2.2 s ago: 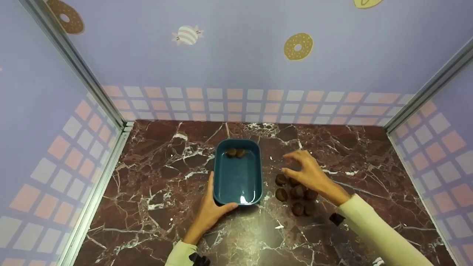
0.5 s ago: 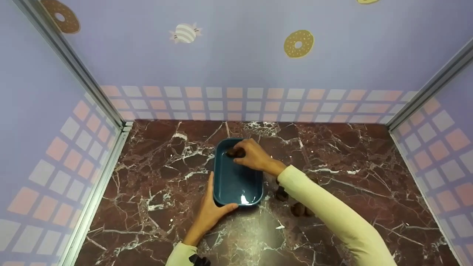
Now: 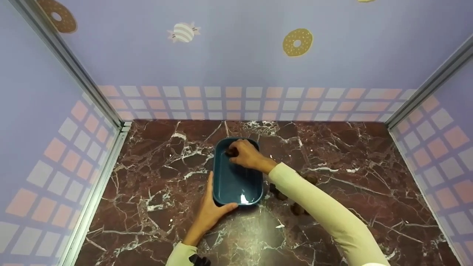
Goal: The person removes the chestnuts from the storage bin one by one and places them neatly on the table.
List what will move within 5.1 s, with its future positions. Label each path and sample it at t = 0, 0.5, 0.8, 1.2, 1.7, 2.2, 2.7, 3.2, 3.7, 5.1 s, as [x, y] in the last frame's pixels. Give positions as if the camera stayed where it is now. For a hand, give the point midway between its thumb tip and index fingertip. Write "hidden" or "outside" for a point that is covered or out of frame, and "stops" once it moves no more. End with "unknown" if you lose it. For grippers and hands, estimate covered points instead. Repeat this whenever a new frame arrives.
brown chestnut: [230, 152] [223, 160] [223, 164] [228, 162] [240, 165] [252, 166] [263, 169] [274, 180] [282, 195] [285, 208]
right hand: [228, 152] [220, 159] [219, 164] [223, 161] [235, 163] [247, 163] [257, 167] [269, 178] [276, 192] [278, 205]

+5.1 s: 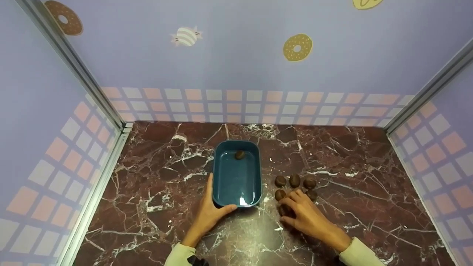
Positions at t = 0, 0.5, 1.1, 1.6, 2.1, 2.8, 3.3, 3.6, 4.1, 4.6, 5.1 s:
brown chestnut: [239, 154] [239, 154] [239, 154] [239, 154] [239, 154] [239, 156] [233, 167] [230, 176] [231, 178] [239, 177] [247, 182]
right hand: [277, 207] [273, 186] [258, 167] [248, 160] [239, 158] [235, 155] [228, 164] [227, 175] [227, 177] [236, 175] [244, 180]

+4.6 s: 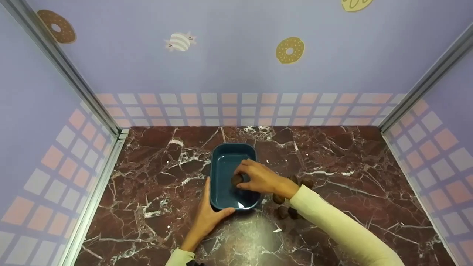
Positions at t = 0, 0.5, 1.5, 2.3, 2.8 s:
brown chestnut: [236, 180] [244, 185] [265, 185] [307, 186] [324, 195]
right hand: [233, 178] [241, 183] [262, 183] [303, 184] [318, 191]

